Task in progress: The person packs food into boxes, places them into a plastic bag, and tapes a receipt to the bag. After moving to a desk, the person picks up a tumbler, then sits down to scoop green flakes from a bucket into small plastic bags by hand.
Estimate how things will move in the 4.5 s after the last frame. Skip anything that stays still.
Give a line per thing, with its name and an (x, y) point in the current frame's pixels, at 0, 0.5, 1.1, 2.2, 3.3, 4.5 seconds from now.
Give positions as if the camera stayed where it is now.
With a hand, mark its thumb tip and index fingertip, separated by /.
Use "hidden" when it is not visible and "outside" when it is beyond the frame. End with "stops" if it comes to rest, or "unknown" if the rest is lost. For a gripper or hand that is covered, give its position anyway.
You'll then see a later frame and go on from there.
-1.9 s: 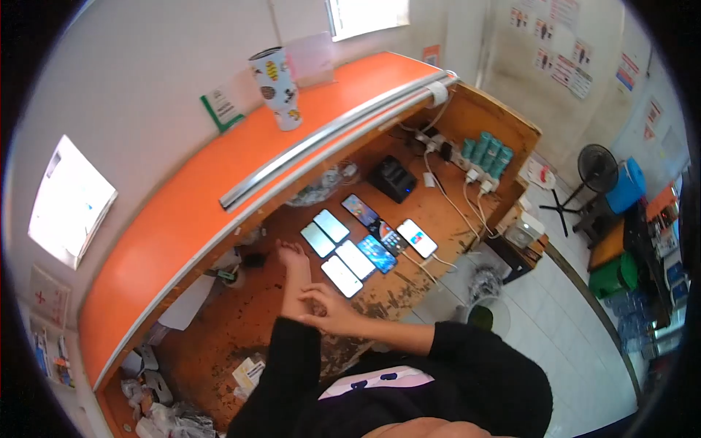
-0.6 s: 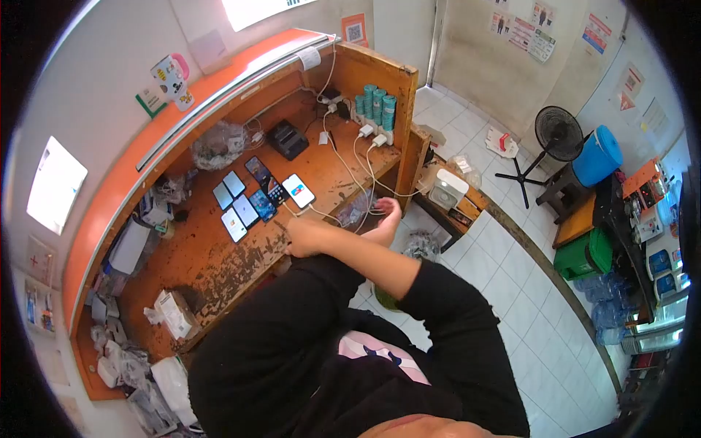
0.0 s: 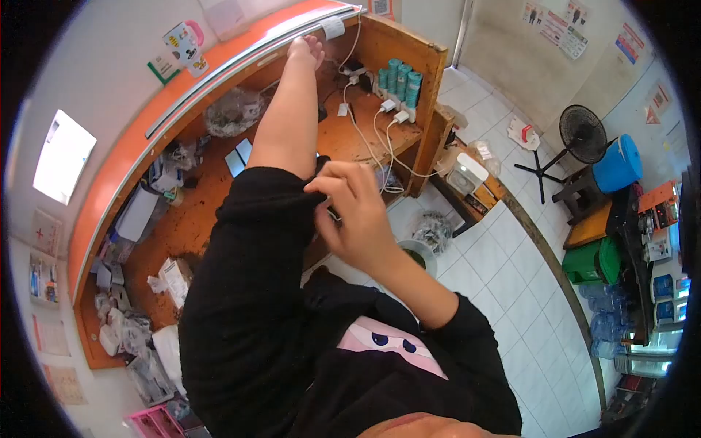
left hand: (302, 40)/(309, 37) (286, 64)/(291, 63) (355, 273)/(352, 268) (366, 297)/(367, 292) (387, 319)/(402, 315) (390, 316)/(392, 316)
right hand: (329, 202)/(316, 178) (284, 257)/(286, 232) (423, 308)/(428, 309) (420, 311)/(423, 312) (456, 281)/(457, 280) (500, 304)/(501, 302)

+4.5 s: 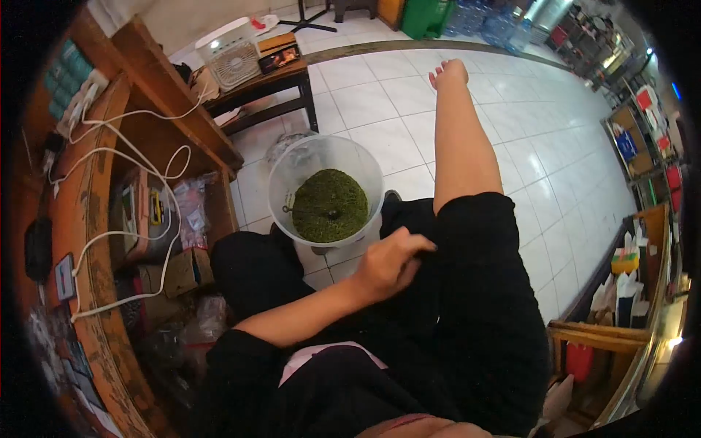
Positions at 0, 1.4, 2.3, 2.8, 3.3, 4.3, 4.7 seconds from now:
left hand: (420, 254)/(427, 246) (533, 255)/(529, 242) (243, 242)/(236, 230) (227, 198)/(230, 196) (186, 185)/(179, 177) (178, 187)/(176, 181) (179, 192)/(181, 181)
right hand: (450, 61)/(446, 61) (462, 91)/(471, 92) (372, 187)/(373, 187) (369, 141)/(368, 144) (378, 141)/(379, 145) (374, 151)/(374, 154) (378, 156)/(377, 158)

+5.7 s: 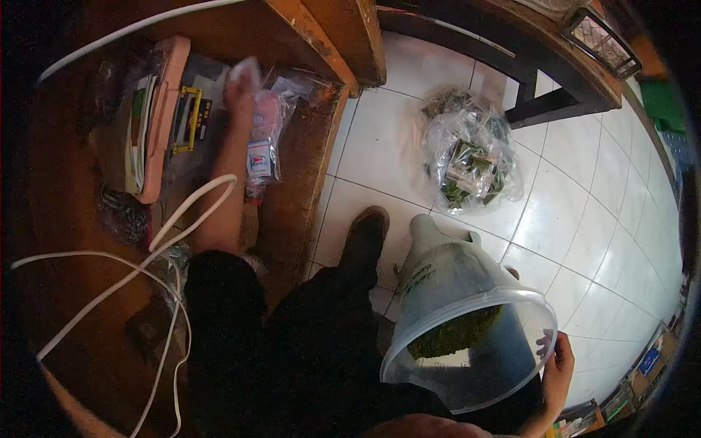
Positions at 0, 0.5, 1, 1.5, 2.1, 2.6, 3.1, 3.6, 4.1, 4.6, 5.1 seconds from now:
bundle of small clear plastic bags: (245, 74) (303, 98) (306, 103) (249, 96) outside (523, 399) (576, 404) (624, 121) (617, 112) (624, 117) (642, 115)
single small clear plastic bag: hidden hidden hidden hidden hidden hidden (513, 431) outside (429, 422) (429, 426) hidden
left hand: (248, 71)/(247, 65) (301, 95)/(308, 83) (299, 105)/(313, 96) (235, 91)/(249, 83) outside (538, 399)/(550, 358) (521, 436)/(560, 407) outside/(461, 426) (424, 421)/(467, 407) (428, 429)/(466, 406) (423, 426)/(467, 408)
right hand: (546, 346)/(545, 335) (549, 345)/(546, 339) (548, 350)/(546, 341) (556, 365)/(555, 356) outside (516, 415)/(521, 375) (568, 400)/(580, 382) (611, 108)/(631, 84) (599, 94)/(629, 81) (607, 94)/(633, 86) (638, 90)/(633, 82)

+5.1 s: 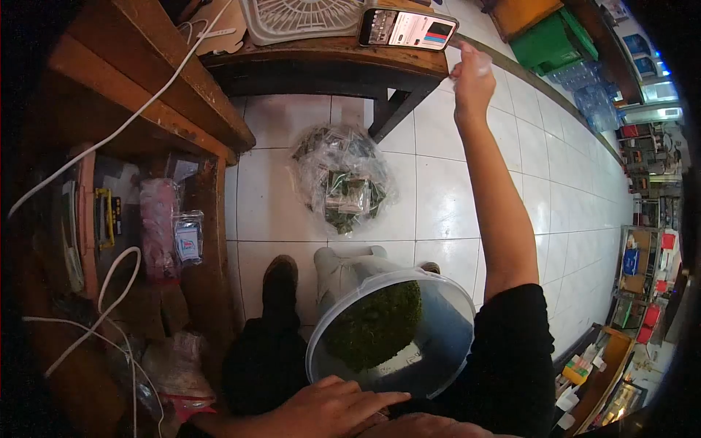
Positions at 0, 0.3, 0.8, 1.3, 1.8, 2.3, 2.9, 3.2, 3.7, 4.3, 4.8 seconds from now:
bundle of small clear plastic bags: (480, 68) (410, 73) (445, 62) (426, 64) (425, 66) (423, 67) (412, 68) (411, 64) stops
left hand: (368, 422)/(401, 393) (369, 421)/(404, 392) (368, 423)/(402, 390) (372, 430)/(403, 393) (371, 436)/(399, 392) (371, 432)/(400, 395) (373, 433)/(402, 393) (371, 431)/(397, 395) (376, 428)/(396, 393) (374, 430)/(397, 394) (378, 425)/(394, 388)
right hand: (465, 48)/(462, 44) (395, 63)/(391, 35) (424, 49)/(437, 35) (407, 54)/(427, 28) (408, 56)/(425, 29) (410, 51)/(424, 26) (409, 59)/(396, 26) (398, 50)/(416, 12) (401, 54)/(395, 19) (401, 51)/(399, 13) (398, 48)/(403, 11)

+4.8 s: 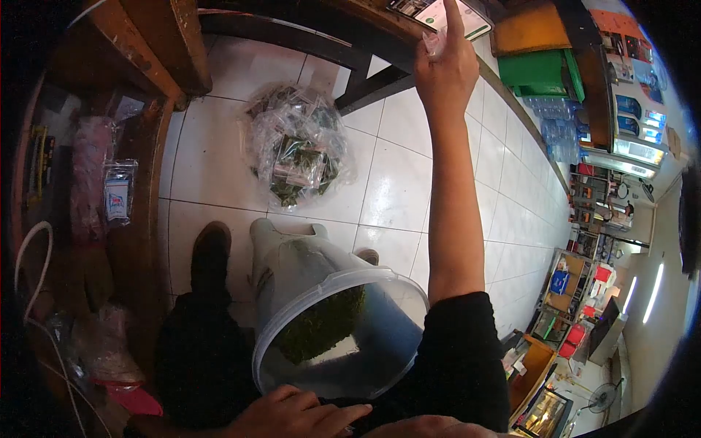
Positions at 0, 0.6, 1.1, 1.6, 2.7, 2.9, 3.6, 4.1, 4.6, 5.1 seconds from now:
bundle of small clear plastic bags: (435, 43) (437, 45) (457, 74) (430, 72) (434, 68) stops
left hand: (344, 434)/(359, 398) (343, 433)/(362, 403) outside/(365, 400) outside/(361, 399) (341, 430)/(360, 400) (340, 432)/(362, 401) outside/(348, 418) (338, 434)/(349, 408) (339, 434)/(351, 410) outside/(343, 416)
right hand: (428, 27)/outside (428, 25)/outside (443, 49)/(472, 44) (423, 50)/(433, 39) (423, 48)/(439, 35) (422, 48)/(441, 34) (421, 47)/(438, 34) (422, 47)/(436, 32) (424, 49)/(437, 29) (422, 48)/(429, 37)

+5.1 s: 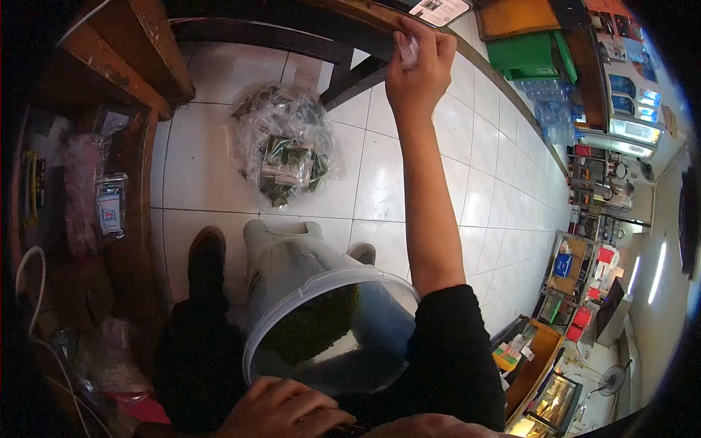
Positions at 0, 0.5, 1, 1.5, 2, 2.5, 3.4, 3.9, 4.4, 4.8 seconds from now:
bundle of small clear plastic bags: (407, 51) (425, 51) (440, 43) (438, 43) (435, 49) (415, 429) (388, 389) (392, 392) outside (377, 409)
single small clear plastic bag: hidden hidden hidden hidden hidden (358, 425) (335, 389) (347, 398) outside (356, 408)
left hand: outside/(335, 419) outside/(338, 419) outside/(337, 418) outside/(338, 416) outside/(342, 426) (323, 426)/(322, 418) (344, 392)/(344, 389) (336, 406)/(330, 400) (342, 432)/(339, 425) (339, 408)/(370, 407)
right hand: (396, 33)/(403, 21) (404, 31)/(443, 12) (433, 22)/(469, 0) (424, 25)/(465, 5) (423, 39)/(427, 23) outside/(381, 435) (362, 401)/(360, 392) (375, 396)/(376, 390) outside (372, 410)/(355, 410)

